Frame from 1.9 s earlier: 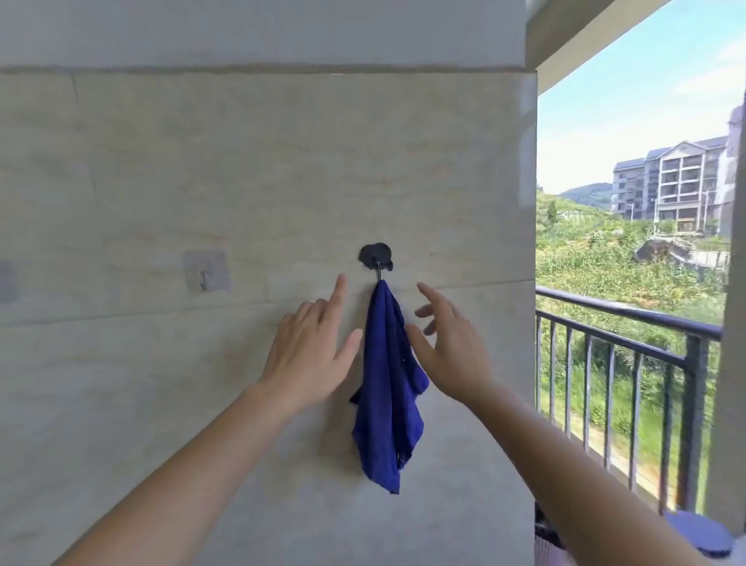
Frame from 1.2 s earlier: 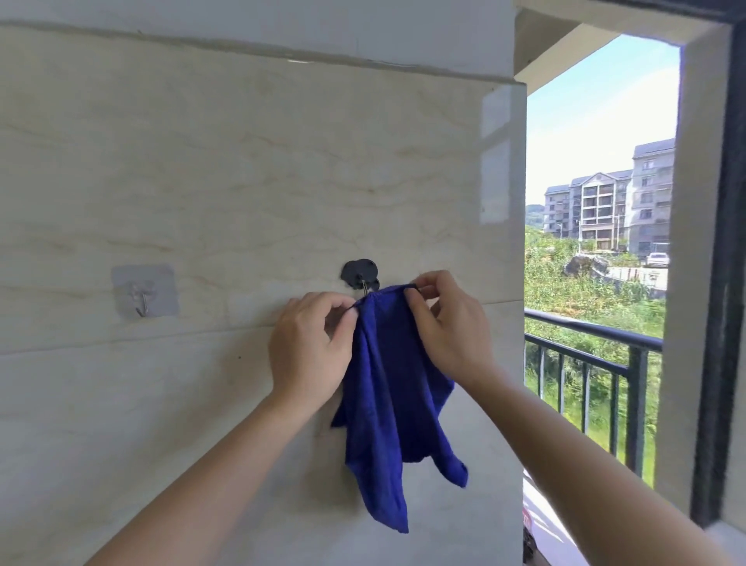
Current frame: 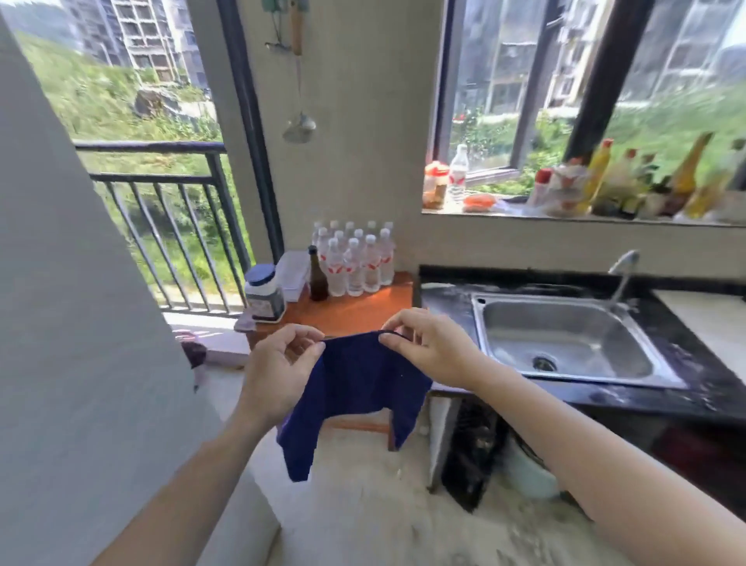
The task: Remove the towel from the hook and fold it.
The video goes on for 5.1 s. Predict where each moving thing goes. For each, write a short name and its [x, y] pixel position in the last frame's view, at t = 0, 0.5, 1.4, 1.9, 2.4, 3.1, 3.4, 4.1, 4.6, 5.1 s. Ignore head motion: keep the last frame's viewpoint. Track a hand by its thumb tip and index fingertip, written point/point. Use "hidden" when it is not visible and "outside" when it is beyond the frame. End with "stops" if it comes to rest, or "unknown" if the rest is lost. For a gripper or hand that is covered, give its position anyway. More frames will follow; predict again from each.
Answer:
blue towel: [356, 385] [713, 453] outside outside outside outside outside outside outside outside
left hand: [320, 346]/[324, 343] [727, 392]/outside outside outside outside outside outside outside outside outside
right hand: [383, 337]/[383, 335] outside unknown

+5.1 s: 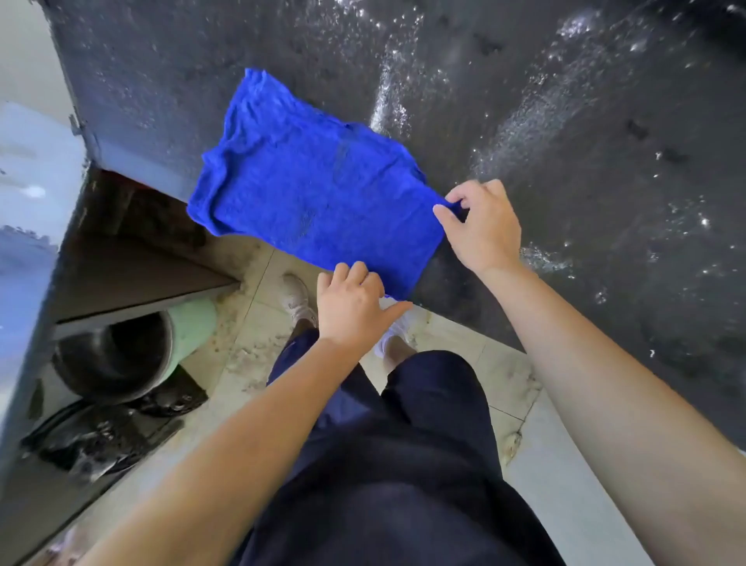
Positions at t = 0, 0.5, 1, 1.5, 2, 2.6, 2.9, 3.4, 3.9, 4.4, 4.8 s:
blue towel: [323, 189] [326, 199] [261, 175] [270, 165] [278, 176] [273, 100] [277, 111] [289, 122] [289, 110] [271, 101] [235, 106]
left hand: [406, 309]/[371, 304] [377, 301]/[376, 300] [205, 208]/[201, 200] [212, 171]/[201, 157] [248, 102]/[263, 85] [204, 77]/[223, 67] [192, 136]/[214, 144] [244, 66]/[256, 38] [282, 123]/[282, 107] [293, 151]/[298, 135] [195, 135]/[180, 111]
right hand: [439, 208]/[446, 203] [435, 194]/[443, 193] [291, 82]/[295, 71] [321, 124]/[336, 101] [341, 135]/[359, 124] [337, 97]/[331, 69] [330, 182]/[312, 178] [336, 101]/[350, 89] [336, 99]/[354, 118] [338, 85]/[331, 94] [228, 45]/[240, 49]

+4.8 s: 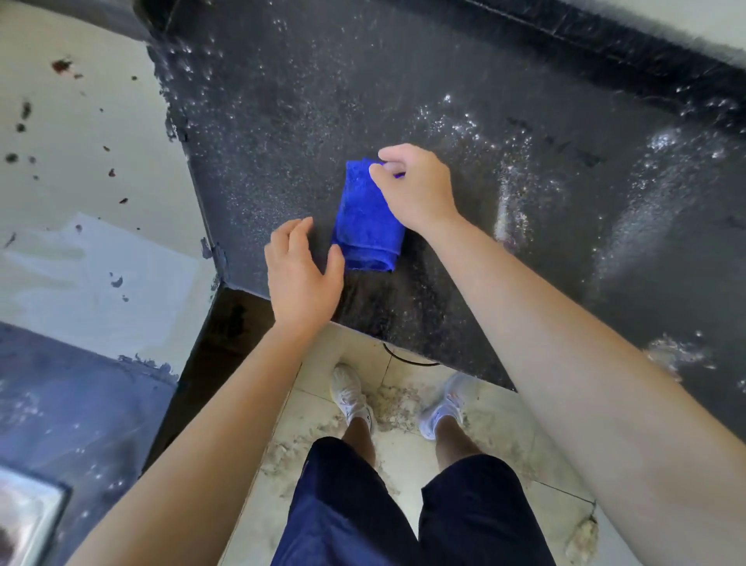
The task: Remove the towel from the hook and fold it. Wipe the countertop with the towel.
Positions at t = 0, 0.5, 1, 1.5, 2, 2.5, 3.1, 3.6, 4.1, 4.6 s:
blue towel: [369, 218] [367, 216] [733, 367] outside outside outside outside outside outside outside
left hand: [332, 248]/[314, 225] [322, 274]/[305, 241] [551, 299]/[549, 260] outside outside outside outside outside outside outside
right hand: [376, 169]/[378, 169] [374, 204]/[389, 211] outside/[734, 358] outside outside outside outside outside outside outside

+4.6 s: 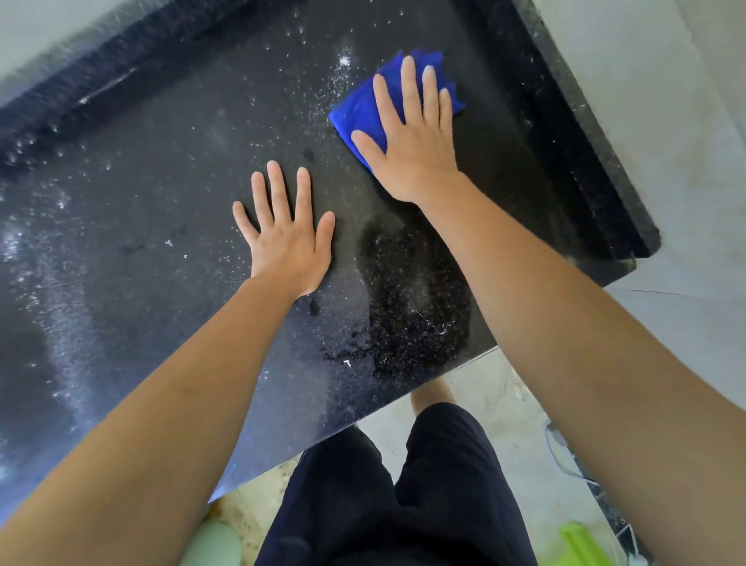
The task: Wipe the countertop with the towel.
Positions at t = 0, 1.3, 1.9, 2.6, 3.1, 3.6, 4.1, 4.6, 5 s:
blue towel: [394, 111] [451, 313] [347, 176] [450, 150] [367, 46] [444, 175] [460, 229] [491, 159] [507, 219]
left hand: [325, 215]/[297, 174] [325, 214]/[296, 174] [276, 236]/[251, 196] [306, 183]/[241, 127] [303, 179]/[240, 126] [304, 175]/[243, 122] [312, 194]/[237, 125] [319, 201]/[246, 126] [318, 200]/[243, 126]
right hand: [361, 135]/[385, 85] [420, 338]/[440, 288] [313, 205]/[333, 152] [417, 168]/[448, 117] [331, 68]/[357, 18] [410, 196]/[437, 149] [426, 243]/[473, 202] [451, 149]/[517, 134] [475, 227]/[530, 199]

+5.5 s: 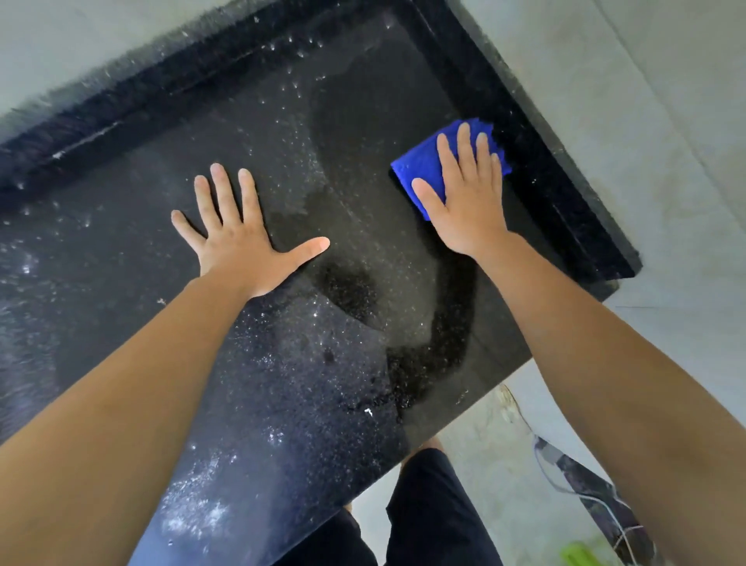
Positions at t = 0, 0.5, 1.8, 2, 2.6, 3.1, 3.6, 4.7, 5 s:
blue towel: [449, 167] [338, 29] [338, 194] [316, 214] [251, 201] [164, 150] [256, 117] [412, 312] [292, 326]
left hand: [327, 238]/[241, 170] [321, 231]/[234, 169] [262, 230]/[191, 174] [198, 271]/[114, 228] [197, 287]/[120, 246] [197, 285]/[120, 246] [194, 285]/[117, 245] [178, 329]/[135, 293] [162, 436]/[115, 404]
right hand: [420, 181]/[447, 141] [307, 48]/[333, 6] [315, 223]/[330, 171] [296, 249]/[302, 196] [245, 236]/[237, 182] [140, 185]/[150, 128] [227, 145]/[244, 92] [395, 343]/[402, 292] [273, 366]/[281, 309]

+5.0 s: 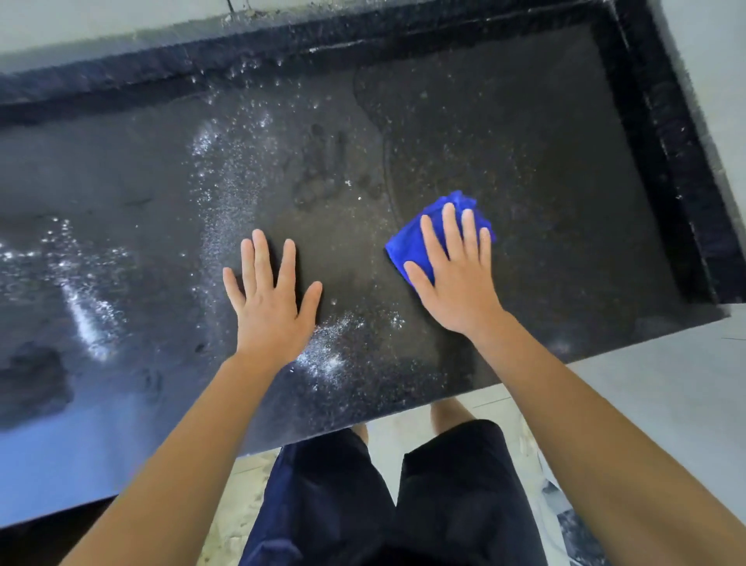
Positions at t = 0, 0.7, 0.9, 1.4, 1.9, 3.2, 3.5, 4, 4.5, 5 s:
blue towel: [438, 239] [342, 222] [413, 262] [447, 294] [543, 263] [289, 323] [384, 365] [278, 249] [359, 386] [306, 254]
left hand: [313, 284]/[285, 247] [288, 285]/[243, 255] [290, 285]/[244, 255] [294, 286]/[246, 258] [295, 283]/[252, 255] [237, 404]/[184, 384] [234, 406]/[184, 386] [236, 405]/[184, 384] [240, 409]/[183, 387] [238, 411]/[180, 389]
right hand: [413, 265]/[430, 225] [330, 259]/[328, 215] [412, 297]/[402, 254] [438, 333]/[432, 285] [525, 289]/[538, 247] [283, 365]/[270, 312] [382, 408]/[368, 356] [263, 293]/[268, 233] [358, 432]/[349, 375] [284, 291]/[298, 239]

